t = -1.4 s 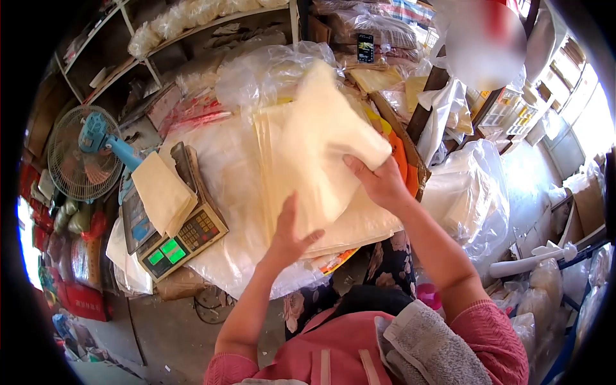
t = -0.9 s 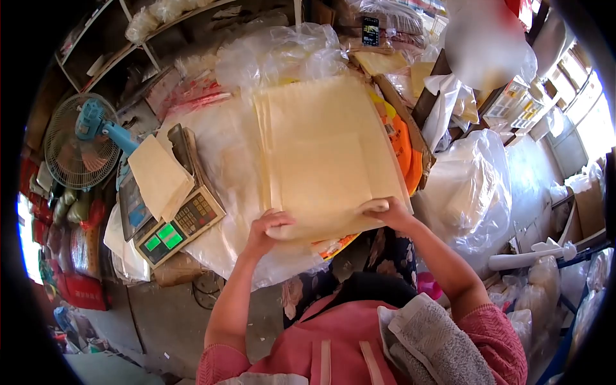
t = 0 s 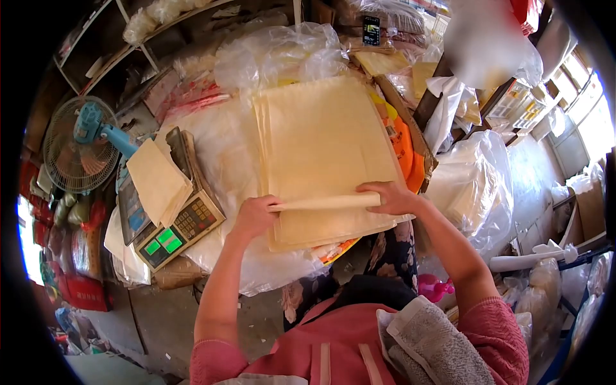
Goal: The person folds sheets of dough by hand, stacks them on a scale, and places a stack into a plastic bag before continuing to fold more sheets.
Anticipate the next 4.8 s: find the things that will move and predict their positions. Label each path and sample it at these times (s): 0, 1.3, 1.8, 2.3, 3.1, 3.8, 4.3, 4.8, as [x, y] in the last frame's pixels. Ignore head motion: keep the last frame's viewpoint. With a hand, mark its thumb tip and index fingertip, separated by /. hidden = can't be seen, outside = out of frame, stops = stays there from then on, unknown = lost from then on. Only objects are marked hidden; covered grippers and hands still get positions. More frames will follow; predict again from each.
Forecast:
pale yellow dough sheet: [322, 195] [330, 197] [142, 162] [157, 175] stops
pale yellow dough sheet: [322, 135] [322, 135] [322, 135] [322, 135] [303, 157] [334, 162] [331, 180] [325, 166]
left hand: [281, 213]/[276, 208] [310, 208]/[311, 195] [139, 182]/[124, 168] [172, 204]/[149, 189] [312, 238]/[309, 220] [300, 221]/[284, 195] [269, 212]/[270, 211] [313, 205]/[301, 176]
right hand: [367, 211]/[360, 189] [346, 193]/[347, 191] [312, 204]/[311, 190] [318, 235]/[314, 226] [318, 227]/[313, 205] [368, 233]/[354, 226] [402, 220]/[396, 204] [376, 173]/[384, 175]

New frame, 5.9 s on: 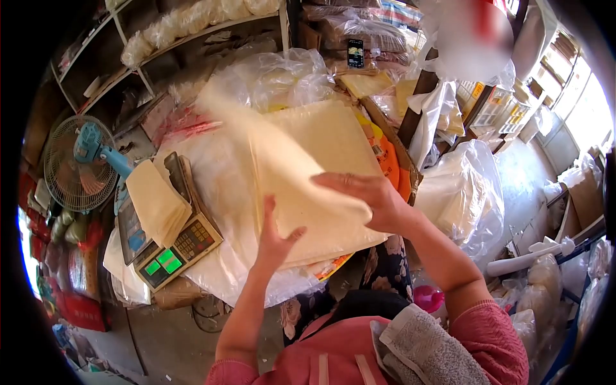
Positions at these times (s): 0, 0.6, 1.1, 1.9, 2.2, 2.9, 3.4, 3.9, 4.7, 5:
pale yellow dough sheet: [289, 159] [316, 210] [316, 205] [315, 196] [321, 195] [289, 207] [151, 195] [156, 196] stops
pale yellow dough sheet: hidden [309, 145] [309, 145] [309, 145] [309, 145] [309, 145] [309, 145] [309, 145] [314, 187] [316, 197]
left hand: [304, 229]/[270, 196] [281, 235]/[278, 223] [303, 239]/[297, 211] [277, 202]/[267, 192] [307, 201]/[294, 184] [297, 232]/[274, 213] [151, 210]/[140, 200] [178, 225]/[152, 216] [288, 254]/[296, 248] [264, 230]/[265, 232]
right hand: [343, 207]/[323, 184] [355, 213]/[359, 215] [341, 219]/[340, 188] [353, 192]/[364, 198] [351, 189]/[358, 174] [319, 236]/[316, 224] [342, 245]/[338, 230] [317, 253]/[312, 246] [360, 246]/[349, 249] [389, 224]/[382, 211]

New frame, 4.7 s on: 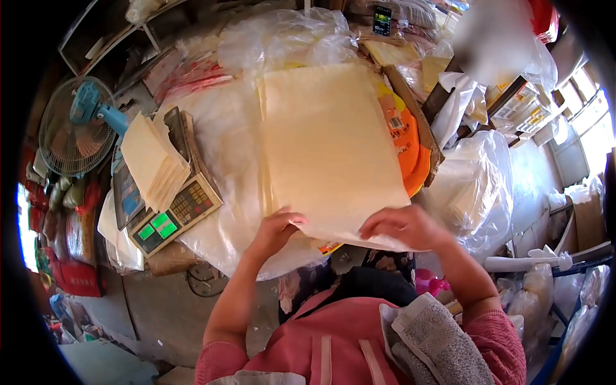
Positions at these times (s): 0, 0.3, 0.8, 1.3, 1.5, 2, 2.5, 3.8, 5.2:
pale yellow dough sheet: [332, 154] [331, 164] [326, 140] [329, 141] [322, 143] [312, 174] [323, 170] [321, 159] [129, 135]
left hand: [293, 225]/[303, 220] [269, 196]/[270, 199] [306, 183]/[297, 158] [305, 198]/[313, 175] [307, 203]/[314, 175] [282, 202]/[268, 181] [286, 179]/[276, 169] [283, 153]/[269, 133] [124, 158]/[110, 141]
right hand: [378, 227]/[366, 229] [406, 205]/[400, 189] [376, 157]/[383, 160] [368, 175]/[361, 179] [363, 139]/[358, 140] [379, 215]/[349, 210] [367, 178]/[372, 186] [365, 155]/[371, 164] [309, 202]/[303, 183]

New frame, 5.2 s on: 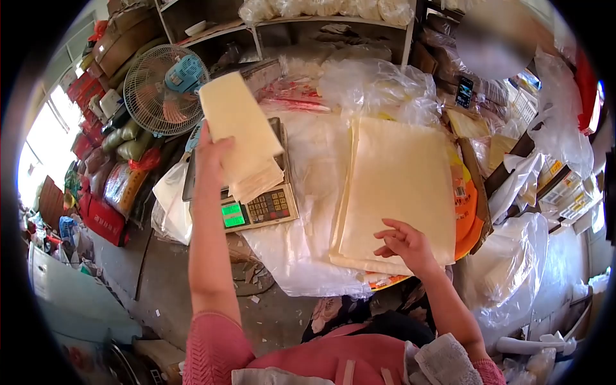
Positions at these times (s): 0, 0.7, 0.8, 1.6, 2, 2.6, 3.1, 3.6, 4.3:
pale yellow dough sheet: [241, 123] [246, 145] stops
pale yellow dough sheet: [399, 188] [399, 188] [407, 201] [417, 191] [448, 150] [415, 216] [404, 206] [408, 207] [447, 172]
left hand: [232, 141]/[218, 119] [239, 155]/[242, 140] [253, 163]/[259, 141] [374, 242]/[369, 214] [375, 254]/[381, 232] [352, 240]/[353, 238] [354, 188]/[345, 183] [380, 245]/[381, 217] [389, 243]/[384, 203]
right hand: [388, 237]/[385, 221] [387, 258]/[387, 252] [397, 240]/[397, 239] [442, 208]/[440, 206] [481, 189]/[477, 172] [469, 270]/[459, 258] [446, 220]/[446, 222] [423, 237]/[428, 219] [446, 193]/[446, 176]

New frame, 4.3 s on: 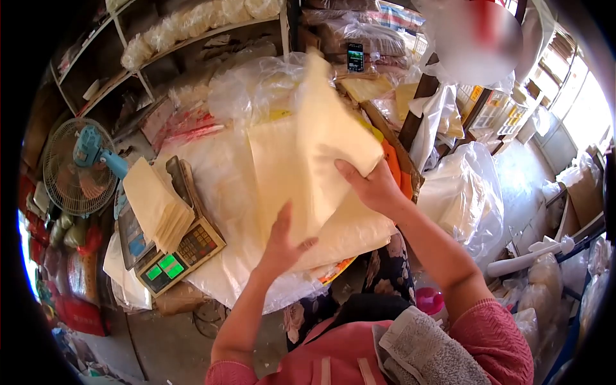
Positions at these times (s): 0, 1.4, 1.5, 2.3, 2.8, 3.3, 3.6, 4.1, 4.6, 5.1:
pale yellow dough sheet: [329, 149] [315, 211] [317, 216] [317, 202] [270, 207] [154, 194] stops
pale yellow dough sheet: hidden [306, 159] [306, 159] [306, 159] [306, 159] [306, 159] [303, 192] [313, 196] [315, 192] [275, 177]
left hand: [312, 237]/[290, 202] [279, 231]/[280, 218] [276, 228]/[274, 218] [301, 203]/[285, 185] [274, 233]/[253, 214] [146, 206]/[128, 194] [180, 213]/[166, 192] [314, 247]/[306, 217] [305, 244]/[307, 219] [289, 228]/[258, 205]
right hand: [339, 170]/[334, 153] [355, 229]/[344, 201] [360, 224]/[352, 205] [334, 201]/[330, 182] [317, 236]/[316, 224] [349, 254]/[337, 243] [357, 252]/[344, 251] [317, 169]/[319, 167] [339, 240]/[329, 245] [338, 220]/[317, 203]

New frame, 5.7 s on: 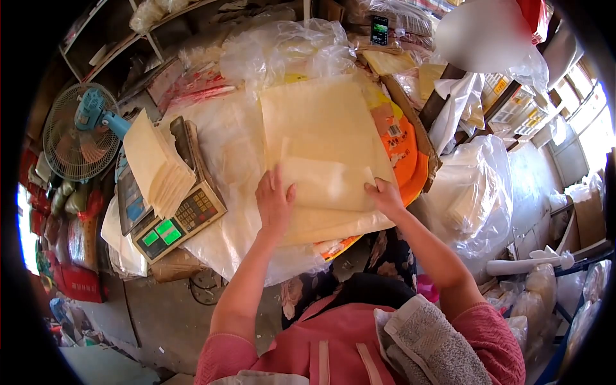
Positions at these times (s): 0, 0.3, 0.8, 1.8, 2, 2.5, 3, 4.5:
pale yellow dough sheet: [325, 178] [328, 177] [332, 185] [330, 182] [326, 187] [151, 149] stops
pale yellow dough sheet: [318, 116] [318, 116] [318, 116] [318, 116] [318, 116] [318, 116] [317, 164] [324, 164]
left hand: [296, 190]/[284, 168] [316, 212]/[311, 183] [289, 198]/[287, 179] [311, 191]/[304, 176] [317, 208]/[315, 185] [135, 163]/[120, 148] [161, 168]/[152, 143] [275, 198]/[259, 180]
right hand: [366, 187]/[372, 192] [355, 188]/[365, 159] [371, 194]/[374, 188] [360, 195]/[362, 196] [335, 191]/[337, 183] [343, 227]/[336, 194] [370, 171]/[361, 167] [349, 139]/[351, 140]

